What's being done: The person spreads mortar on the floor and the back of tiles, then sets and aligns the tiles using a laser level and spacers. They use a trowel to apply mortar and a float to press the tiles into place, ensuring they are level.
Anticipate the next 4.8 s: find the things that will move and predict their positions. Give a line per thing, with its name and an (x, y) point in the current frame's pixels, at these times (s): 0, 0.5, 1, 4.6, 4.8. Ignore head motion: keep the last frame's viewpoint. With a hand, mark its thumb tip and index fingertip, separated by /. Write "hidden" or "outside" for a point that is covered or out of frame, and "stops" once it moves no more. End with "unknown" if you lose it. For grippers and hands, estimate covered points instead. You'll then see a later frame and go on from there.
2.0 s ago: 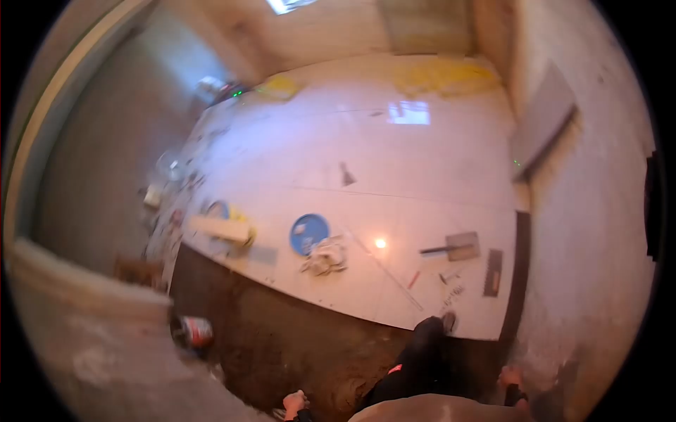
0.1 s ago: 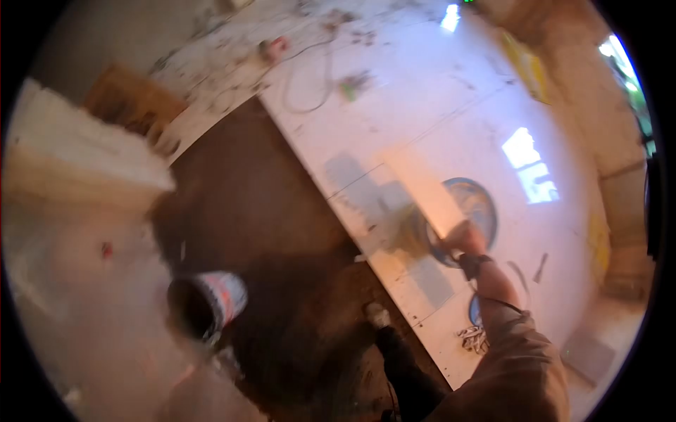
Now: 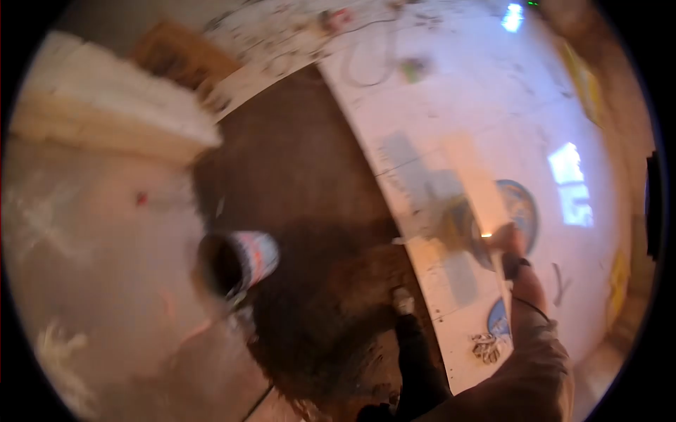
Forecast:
long narrow tile strip: (489, 216) (476, 243) (198, 421) hidden (256, 352)
flat-bladed mortar trowel: hidden (231, 299) (231, 299) hidden (192, 305)
left hand: (319, 404)/(321, 406) (326, 403)/(327, 400) outside unknown
right hand: (493, 242)/(503, 232) (488, 264)/(498, 259) (268, 416)/(263, 410) unknown

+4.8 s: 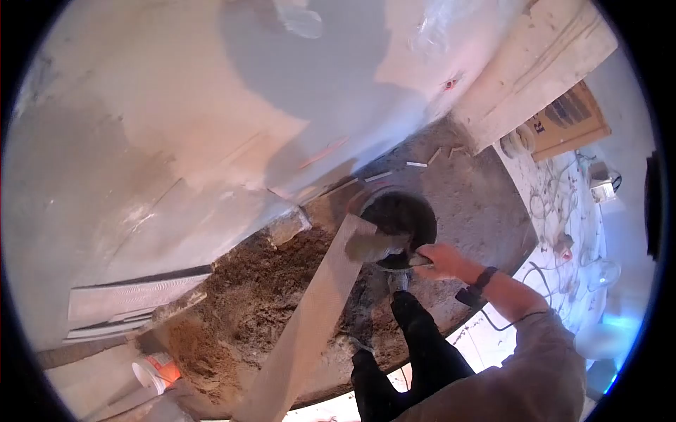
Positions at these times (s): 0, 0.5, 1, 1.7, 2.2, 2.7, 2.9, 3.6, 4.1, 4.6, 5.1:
long narrow tile strip: (316, 314) (316, 317) (315, 317) (317, 325) (314, 320) (315, 319) (321, 318) (322, 322) stops
flat-bladed mortar trowel: (384, 249) (370, 261) (373, 257) (334, 346) (360, 313) (376, 247) (393, 259) (370, 251) (349, 243) (393, 211) (389, 207)
left hand: (231, 421)/(236, 416) (243, 417)/(250, 412) (242, 417)/(249, 413) (250, 416)/(258, 411) (250, 416)/(253, 412) (247, 418)/(255, 415) (252, 417)/(259, 413) unknown
right hand: (416, 271)/(416, 257) (406, 268)/(406, 256) (387, 270)/(401, 269) (360, 345)/(375, 351) (383, 326)/(393, 322) (392, 260)/(401, 273) (409, 264)/(422, 280) unknown

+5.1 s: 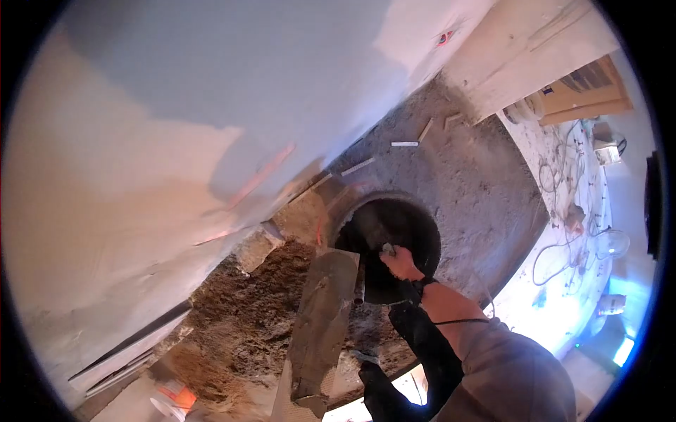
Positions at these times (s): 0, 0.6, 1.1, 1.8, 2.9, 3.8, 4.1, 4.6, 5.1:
long narrow tile strip: (311, 377) (297, 392) (290, 404) (308, 383) (285, 407) (286, 417) (289, 410) outside outside
flat-bladed mortar trowel: (373, 230) (374, 330) outside hidden outside outside outside outside outside
left hand: (288, 400)/(291, 394) outside outside (312, 387)/(302, 379) outside outside outside outside outside
right hand: (379, 254)/(384, 254) (402, 368)/(416, 350) outside (394, 243)/(395, 251) outside outside outside outside outside

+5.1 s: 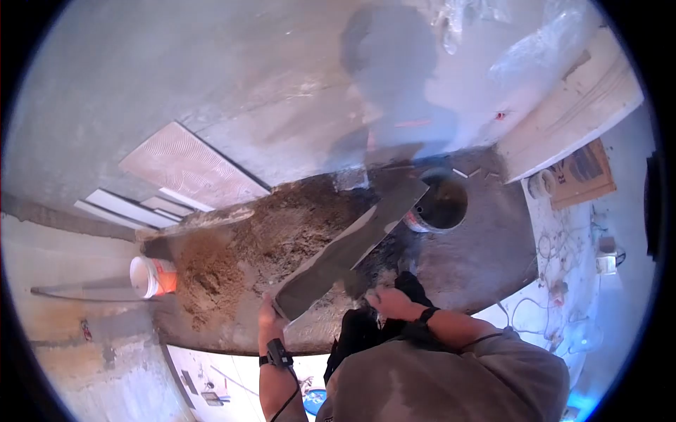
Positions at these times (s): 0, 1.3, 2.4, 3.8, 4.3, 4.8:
long narrow tile strip: (350, 249) (360, 252) (361, 257) (383, 250) (386, 262) (300, 397)
flat-bladed mortar trowel: (356, 284) (369, 221) (345, 240) (438, 192) hidden hidden
left hand: (266, 291)/(285, 288) (278, 312)/(288, 305) (287, 314)/(296, 305) (295, 331)/(298, 333) (290, 356)/(303, 351) outside/(227, 418)
right hand: (371, 297)/(380, 296) (385, 234)/(395, 235) (363, 252)/(374, 258) (441, 199)/(441, 203) (420, 178)/(428, 191) (343, 233)/(352, 240)

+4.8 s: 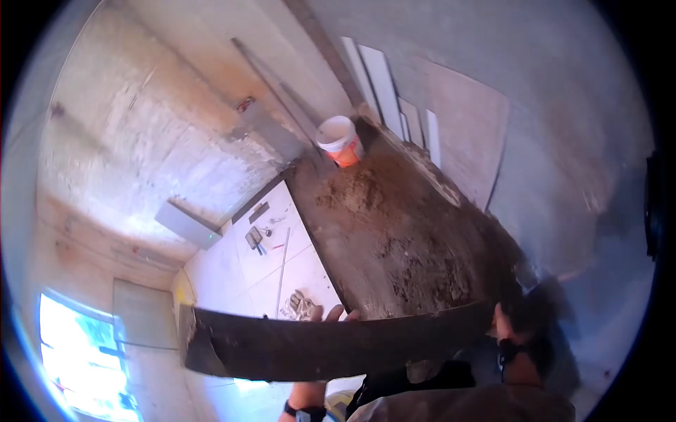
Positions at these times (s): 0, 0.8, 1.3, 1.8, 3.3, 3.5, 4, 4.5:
long narrow tile strip: (343, 347) (246, 243) (218, 176) (212, 143) (257, 199) (254, 199) (256, 201) (260, 204)
left hand: (292, 327)/(305, 306) (220, 294)/(214, 277) (185, 249)/(188, 239) (196, 193)/(201, 186) (249, 211)/(251, 213) (245, 210)/(248, 211) (249, 213)/(252, 216) (255, 217)/(255, 222)
right hand: (498, 306)/(492, 316) (318, 158)/(321, 154) (231, 120)/(235, 113) (224, 98)/(225, 94) (282, 166)/(287, 169) (278, 167)/(284, 171) (280, 167)/(285, 171) (285, 169)/(291, 172)

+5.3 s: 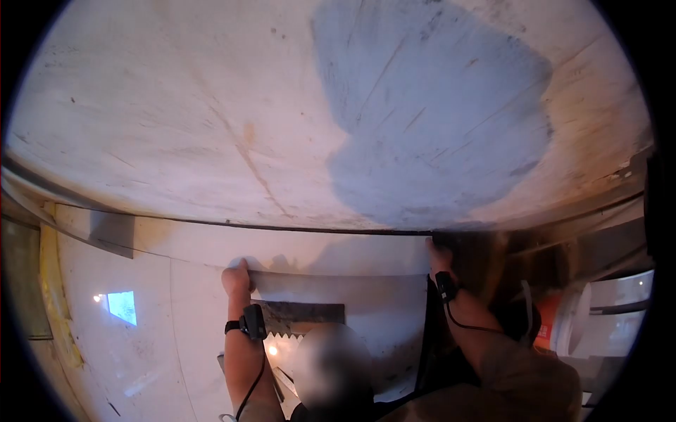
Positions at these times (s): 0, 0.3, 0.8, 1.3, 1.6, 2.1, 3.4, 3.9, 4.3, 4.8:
long narrow tile strip: (287, 252) (300, 252) (300, 253) (297, 244) (291, 237) stops
notched trowel with wooden handle: (301, 318) (301, 318) (301, 318) (301, 318) (288, 322) (327, 326) (315, 325) (315, 325) (315, 325) hidden
rectangular tile float with long handle: (244, 379) (244, 379) (244, 379) (244, 379) (249, 377) (249, 377) (282, 240) (275, 232) stops
left hand: (243, 258)/(247, 273) (244, 258)/(246, 274) (243, 258)/(245, 275) (231, 300)/(230, 308) (252, 395)/(232, 398) (289, 406)/(273, 408) (199, 239)/(182, 230) stops
right hand: (424, 240)/(429, 247) (424, 238)/(429, 242) (424, 239)/(429, 248) (415, 256)/(422, 257) (322, 323)/(324, 306) (363, 347)/(371, 330) (266, 290)/(265, 272) (256, 267)/(257, 256) (260, 268)/(257, 255) (265, 259)/(265, 249)

